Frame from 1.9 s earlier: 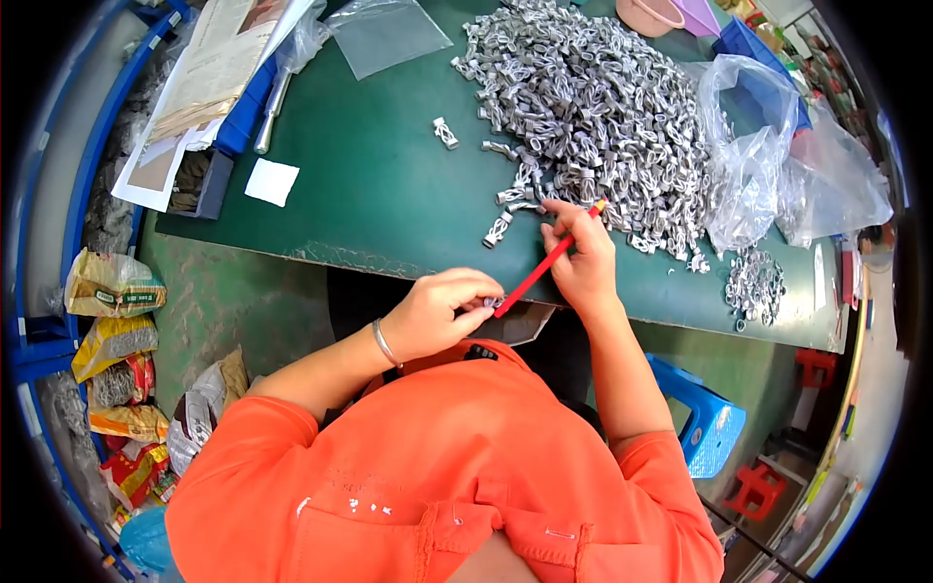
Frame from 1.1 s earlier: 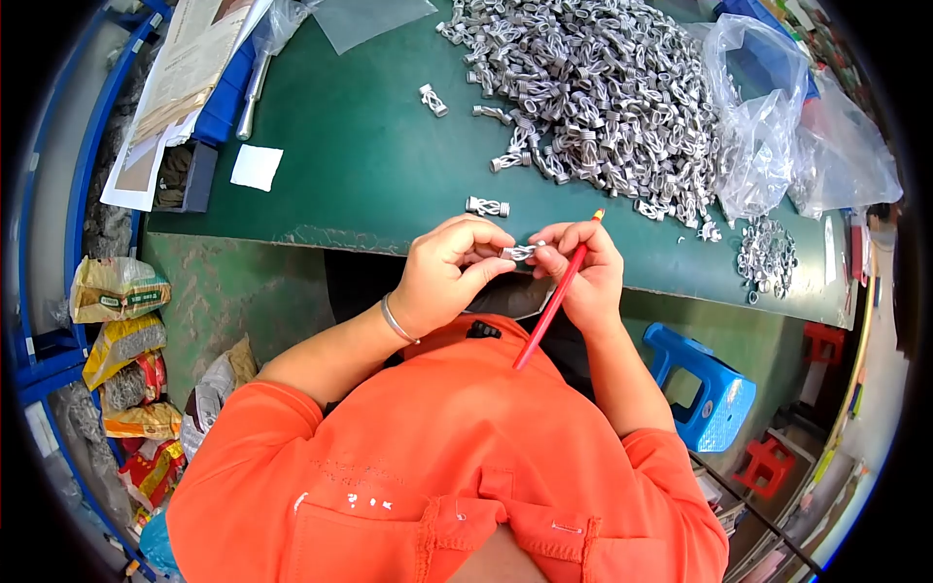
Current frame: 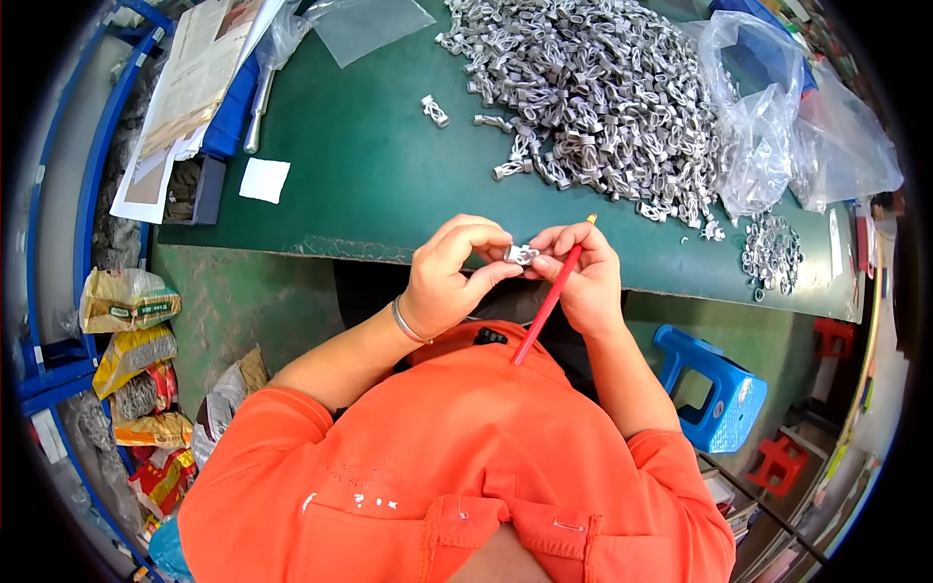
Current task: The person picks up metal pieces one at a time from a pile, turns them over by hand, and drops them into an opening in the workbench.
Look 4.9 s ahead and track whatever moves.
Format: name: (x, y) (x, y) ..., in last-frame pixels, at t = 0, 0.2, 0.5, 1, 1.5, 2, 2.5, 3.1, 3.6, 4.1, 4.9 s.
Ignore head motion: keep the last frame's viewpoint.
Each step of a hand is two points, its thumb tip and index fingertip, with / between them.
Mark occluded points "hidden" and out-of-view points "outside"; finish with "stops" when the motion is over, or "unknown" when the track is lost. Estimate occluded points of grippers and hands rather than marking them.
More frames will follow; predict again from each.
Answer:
red pencil: (554, 293) (556, 296) (556, 309) (547, 242) (609, 292) (598, 334) (602, 320) (576, 357) (559, 318) (569, 355) (574, 326)
openwork metal piece: (520, 255) (533, 264) (511, 292) hidden hidden hidden hidden hidden hidden hidden hidden
openwork metal piece: hidden hidden hidden hidden (577, 229) (544, 291) hidden hidden hidden hidden hidden
openwork metal piece: hidden hidden hidden hidden hidden (577, 237) (572, 265) (511, 330) hidden hidden hidden
openwork metal piece: hidden hidden hidden hidden (538, 245) (538, 245) (538, 245) (538, 245) (544, 259) (529, 311) hidden
openwork metal piece: hidden hidden hidden hidden (562, 209) (562, 209) (562, 209) (562, 209) (562, 209) (562, 209) (536, 270)
left hand: (511, 261)/(504, 248) (510, 275)/(505, 263) (496, 253)/(493, 244) (508, 166)/(523, 152) (524, 214)/(533, 194) (529, 291)/(531, 278) (515, 314)/(520, 280) (497, 331)/(505, 313) (500, 318)/(507, 300) (513, 318)/(518, 304) (506, 292)/(510, 266)
right hand: (537, 258)/(554, 248) (541, 269)/(568, 257) (536, 279)/(555, 273) (552, 209)/(558, 201) (595, 238)/(610, 240) (572, 297)/(605, 297) (597, 265)/(615, 270) (556, 319)/(583, 322) (555, 269)/(569, 277) (551, 315)/(573, 324) (545, 289)/(577, 286)

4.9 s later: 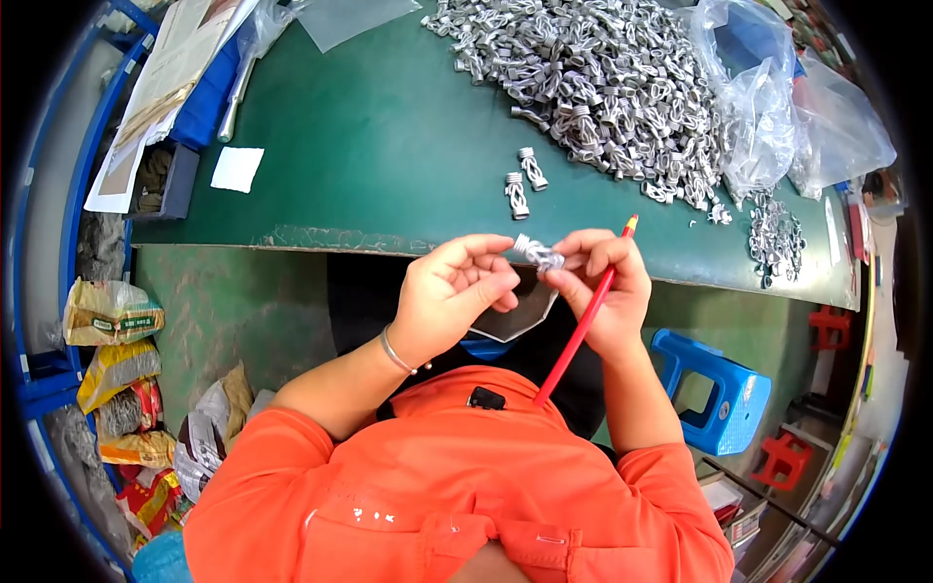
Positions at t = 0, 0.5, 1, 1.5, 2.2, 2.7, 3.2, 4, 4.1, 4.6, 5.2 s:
red pencil: (586, 316) (576, 330) (575, 291) (567, 318) (581, 288) (587, 281) (652, 287) (631, 199) (618, 106) (599, 178) (646, 170)
pile of metal pieces: (601, 85) (601, 85) (601, 85) (601, 85) (601, 85) (601, 85) (603, 76) (601, 63) (600, 58) (603, 51) (595, 83)
openwork metal piece: (538, 254) (511, 285) hidden hidden hidden hidden hidden hidden hidden hidden hidden
openwork metal piece: (516, 195) (516, 195) (522, 225) (522, 275) hidden hidden hidden hidden hidden hidden hidden
openwork metal piece: (532, 169) (532, 169) (532, 169) (532, 169) (534, 226) hidden hidden hidden hidden hidden hidden
left hand: (505, 278)/(509, 249) (494, 295)/(496, 284) (482, 268)/(485, 242) (506, 291)/(509, 266) (487, 273)/(490, 236) (490, 258)/(501, 250) outside (602, 56)/(602, 18) (601, 55)/(600, 19) (574, 128)/(582, 81) (522, 209)/(524, 117)
right hand: (550, 275)/(587, 269) (545, 281)/(576, 292) (553, 222)/(573, 225) (540, 285)/(571, 284) (565, 223)/(592, 230) (565, 245)/(595, 232) (616, 225)/(612, 204) (617, 135)/(623, 109) (615, 65)/(633, 44) (563, 150)/(585, 108) (648, 120)/(666, 113)

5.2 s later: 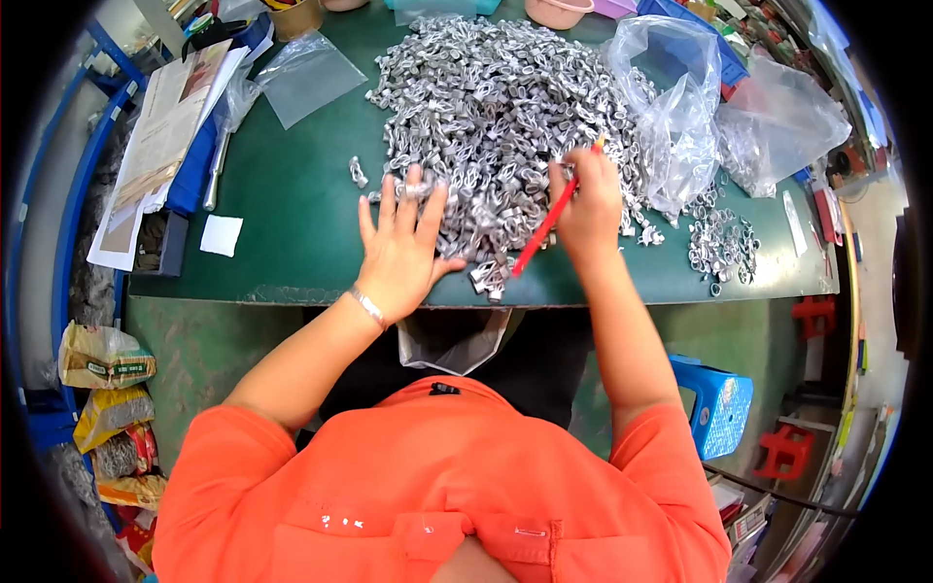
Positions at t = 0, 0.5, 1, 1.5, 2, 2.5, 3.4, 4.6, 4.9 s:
red pencil: (555, 213) (580, 273) (549, 357) (539, 372) (540, 374) (519, 326) (539, 375) (554, 369) (549, 359)
openwork metal piece: hidden (556, 208) (477, 319) (472, 332) (474, 335) hidden hidden hidden hidden
openwork metal piece: hidden hidden hidden hidden hidden (501, 271) (480, 333) hidden hidden
openwork metal piece: hidden hidden hidden hidden hidden hidden (499, 287) (489, 320) (469, 326)
left hand: (453, 260)/(442, 184) (429, 266)/(406, 204) (462, 328)/(465, 306) (458, 346)/(458, 322) (456, 350)/(458, 323) (451, 347)/(456, 321) (463, 341)/(462, 329) (470, 335)/(473, 308) (449, 339)/(452, 315)
right hand: (555, 168)/(569, 158) (557, 218)/(578, 213) (501, 316)/(518, 308) (493, 339)/(519, 328) (490, 348)/(525, 330) (504, 278)/(521, 275) (492, 341)/(519, 336) (505, 333)/(534, 328) (514, 309)/(532, 314)

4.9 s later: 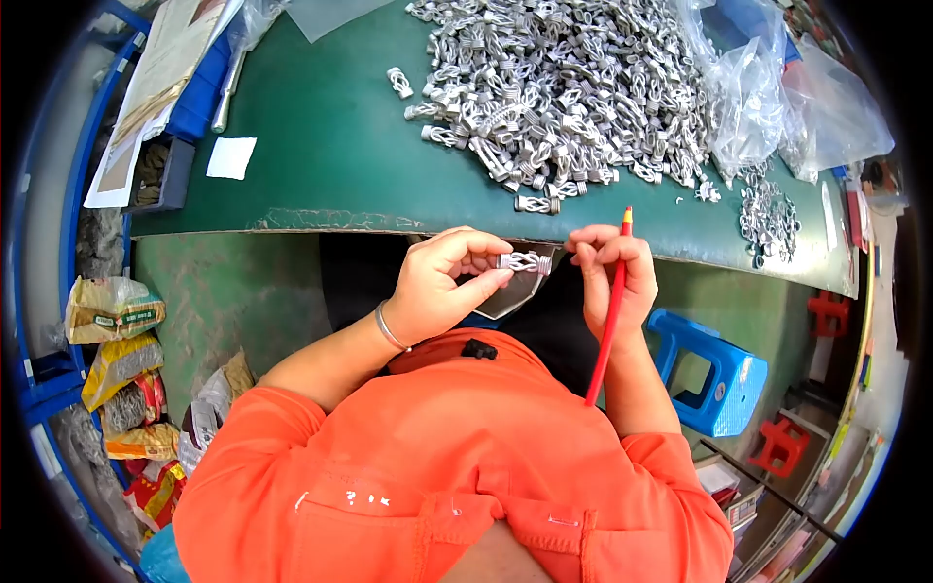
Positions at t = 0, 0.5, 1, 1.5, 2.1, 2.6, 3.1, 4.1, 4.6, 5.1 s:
red pencil: (611, 309) (576, 273) (608, 295) (618, 305) (595, 316) (590, 276) (633, 274) (587, 254) (622, 288) (593, 270)
openwork metal piece: (536, 204) (544, 201) (531, 246) (535, 258) (529, 257) (509, 260) hidden hidden hidden hidden
openwork metal piece: hidden hidden (566, 190) (566, 190) (566, 190) (566, 190) (565, 213) hidden hidden hidden
openwork metal piece: hidden hidden hidden hidden hidden hidden hidden (560, 186) (545, 239) (499, 260)
left hand: (499, 276)/(505, 248) (488, 277)/(492, 250) (520, 262)/(525, 229) (513, 267)/(522, 241) (505, 270)/(508, 250) (486, 296)/(497, 269) (520, 256)/(526, 228) (511, 257)/(517, 220) (518, 249)/(527, 228) (486, 274)/(494, 258)
right hand: (575, 248)/(597, 256) (565, 221)/(574, 219) (562, 245)/(584, 237) (568, 253)/(587, 249) (542, 271)/(579, 265) (563, 222)/(588, 218) (592, 207)/(610, 215) (566, 205)/(591, 201) (562, 247)/(589, 236) (566, 216)/(575, 212)

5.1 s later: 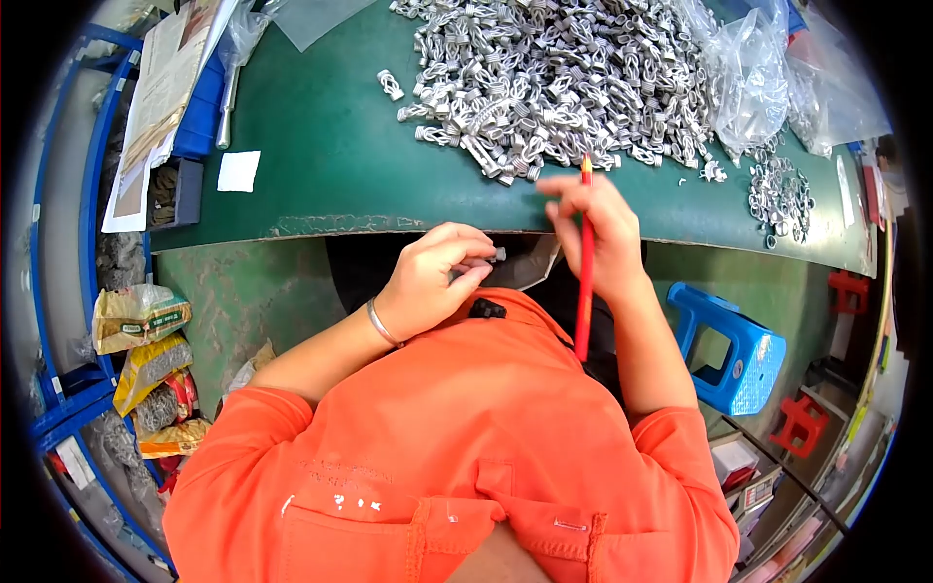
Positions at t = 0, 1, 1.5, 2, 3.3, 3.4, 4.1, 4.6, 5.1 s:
red pencil: (586, 262) (589, 275) (546, 224) (594, 265) (574, 235) (582, 256) (552, 220) (566, 262) (531, 223)
openwork metal piece: hidden hidden (524, 179) (539, 215) hidden hidden hidden hidden hidden
openwork metal piece: hidden hidden hidden (538, 174) (538, 185) (532, 207) hidden hidden hidden
openwork metal piece: hidden hidden hidden hidden hidden hidden (528, 178) (520, 228) hidden
left hand: (484, 267)/(491, 252) (505, 250)/(509, 231) (493, 259)/(499, 240) (520, 225)/(523, 196) (500, 236)/(503, 208) (508, 229)/(512, 195) (488, 246)/(497, 225) (490, 243)/(498, 218) (475, 245)/(484, 223)
right hand: (558, 209)/(565, 206) (554, 233)/(581, 226) (548, 190)/(551, 187) (565, 215)/(591, 211) (552, 199)/(579, 198) (562, 206)/(591, 208) (545, 186)/(567, 187) (547, 235)/(578, 227) (520, 183)/(542, 186)

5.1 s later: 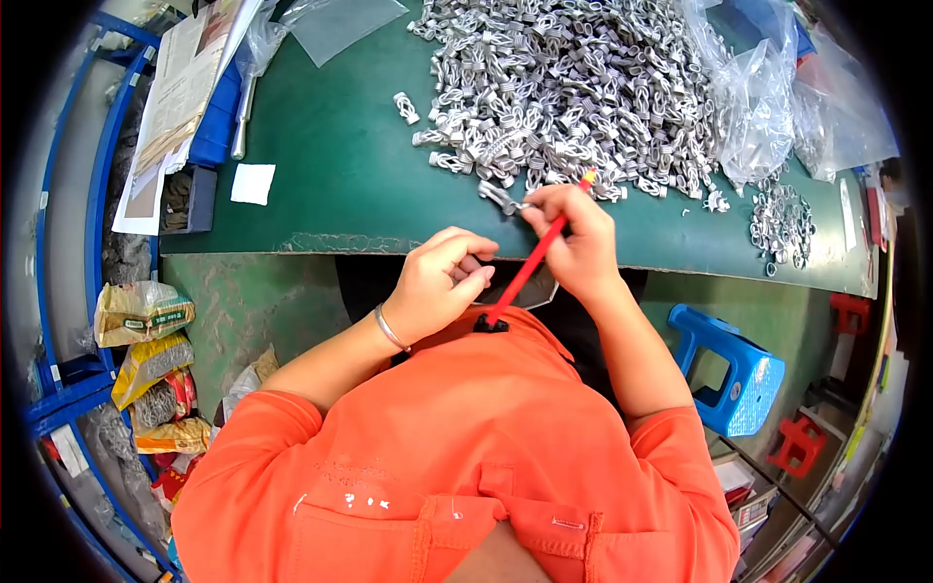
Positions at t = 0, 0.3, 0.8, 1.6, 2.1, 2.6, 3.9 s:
red pencil: (538, 252) (573, 269) (544, 268) (564, 275) (538, 274) (543, 252) (748, 134)
interlocked metal pieces: (500, 197) (530, 224) (534, 207) (537, 222) (527, 224) (519, 193) hidden
left hand: (484, 272)/(493, 250) (516, 243)/(516, 214) (516, 226)/(524, 208) (524, 221)/(527, 205) (513, 207)/(514, 210) (496, 208)/(487, 180) (496, 177)/(482, 145)
right hand: (530, 213)/(550, 217) (558, 212)/(580, 220) (548, 249)/(546, 238) (539, 234)/(575, 234) (528, 238)/(549, 245) (546, 205)/(561, 212) (800, 66)/(818, 104)

